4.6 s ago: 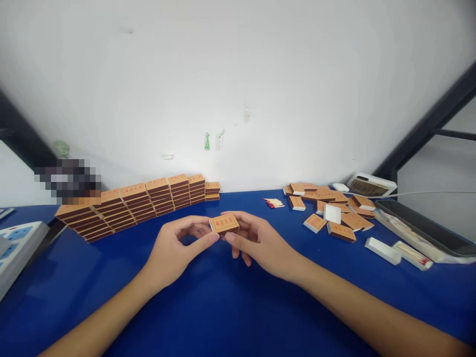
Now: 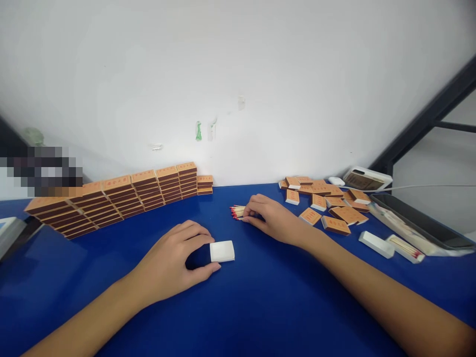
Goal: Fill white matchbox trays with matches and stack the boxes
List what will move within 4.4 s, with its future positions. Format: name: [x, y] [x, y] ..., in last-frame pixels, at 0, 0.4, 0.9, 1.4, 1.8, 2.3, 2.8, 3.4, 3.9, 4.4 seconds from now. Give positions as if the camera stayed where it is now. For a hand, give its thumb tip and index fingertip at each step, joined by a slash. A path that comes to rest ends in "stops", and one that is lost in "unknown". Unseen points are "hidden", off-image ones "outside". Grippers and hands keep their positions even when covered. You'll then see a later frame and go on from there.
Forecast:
right hand: [245, 218]/[248, 222] [244, 219]/[248, 225] [227, 250]/[230, 257] [244, 218]/[244, 220] [246, 215]/[246, 217] [244, 217]/[247, 219] [227, 244]/[228, 247] [240, 223]/[240, 225] [248, 216]/[249, 220] [230, 238]/[231, 240]

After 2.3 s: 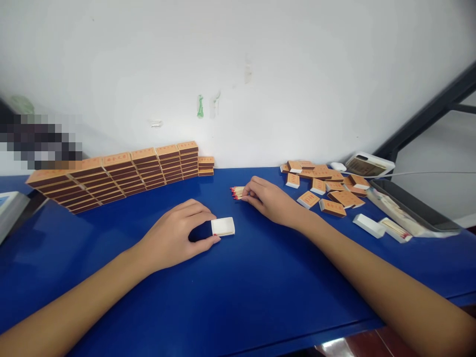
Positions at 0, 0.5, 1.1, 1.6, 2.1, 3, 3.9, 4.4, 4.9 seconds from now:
red-tipped match: hidden hidden hidden hidden hidden [242, 201] [221, 224] hidden hidden
right hand: [243, 197]/[246, 200] [226, 221]/[227, 224] [239, 202]/[238, 204] [247, 197]/[248, 201] [229, 215]/[230, 218] [245, 198]/[247, 200] [226, 221]/[226, 223] [247, 195]/[243, 196] [244, 197]/[245, 199]

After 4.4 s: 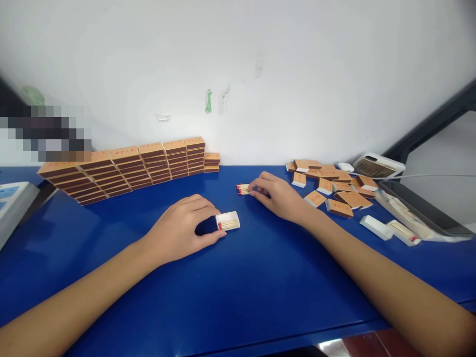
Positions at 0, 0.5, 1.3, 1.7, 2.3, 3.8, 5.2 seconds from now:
right hand: [253, 191]/[249, 192] [250, 193]/[251, 196] [249, 193]/[252, 197] [233, 213]/[234, 215] [247, 194]/[244, 195] [233, 211]/[232, 213] [249, 190]/[248, 193]

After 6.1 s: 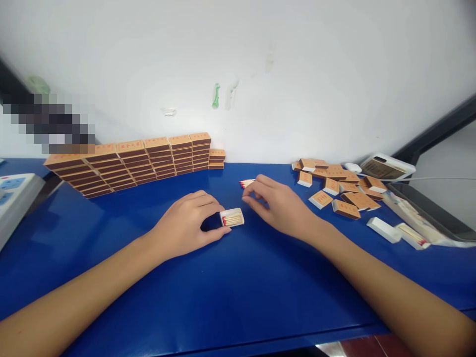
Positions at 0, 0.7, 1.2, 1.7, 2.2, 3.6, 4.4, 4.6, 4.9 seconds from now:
red-tipped match: hidden hidden hidden hidden hidden [248, 194] [231, 215] hidden hidden
right hand: [248, 197]/[245, 199] [253, 188]/[252, 190] [236, 208]/[236, 211] [254, 187]/[250, 188] [252, 187]/[252, 189] [249, 194]/[255, 195] [237, 207]/[236, 209] [252, 188]/[247, 188] [254, 185]/[250, 186]

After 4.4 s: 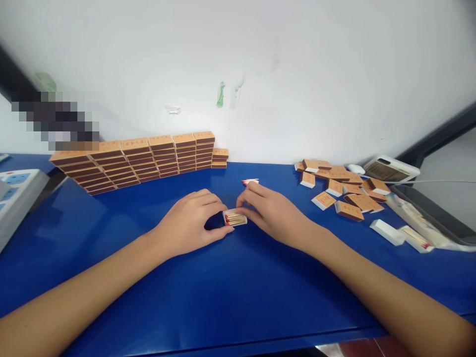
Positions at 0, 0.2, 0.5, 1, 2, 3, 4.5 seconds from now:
right hand: [240, 206]/[240, 208] [256, 187]/[250, 187] [257, 184]/[253, 186] [256, 187]/[256, 189] [237, 207]/[236, 210] [256, 185]/[252, 185] [257, 185]/[252, 186]

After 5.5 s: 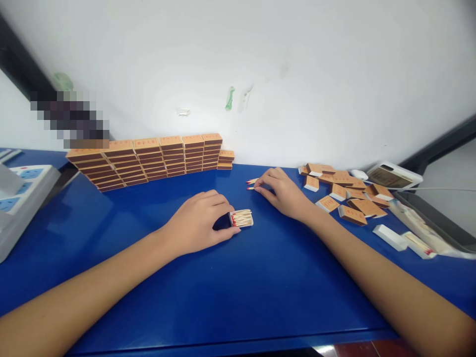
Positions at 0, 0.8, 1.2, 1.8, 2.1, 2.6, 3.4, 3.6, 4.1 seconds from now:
red-tipped match: [252, 187] [237, 213] hidden hidden hidden hidden hidden hidden hidden
red-tipped match: hidden hidden hidden hidden hidden [252, 187] [254, 189] [239, 210] hidden
right hand: [258, 188]/[256, 190] [243, 211]/[242, 216] [260, 186]/[252, 184] [257, 188]/[247, 185] [256, 187]/[245, 185] [255, 188]/[255, 189] [257, 189]/[256, 193] [247, 206]/[247, 211] [259, 185]/[252, 181]

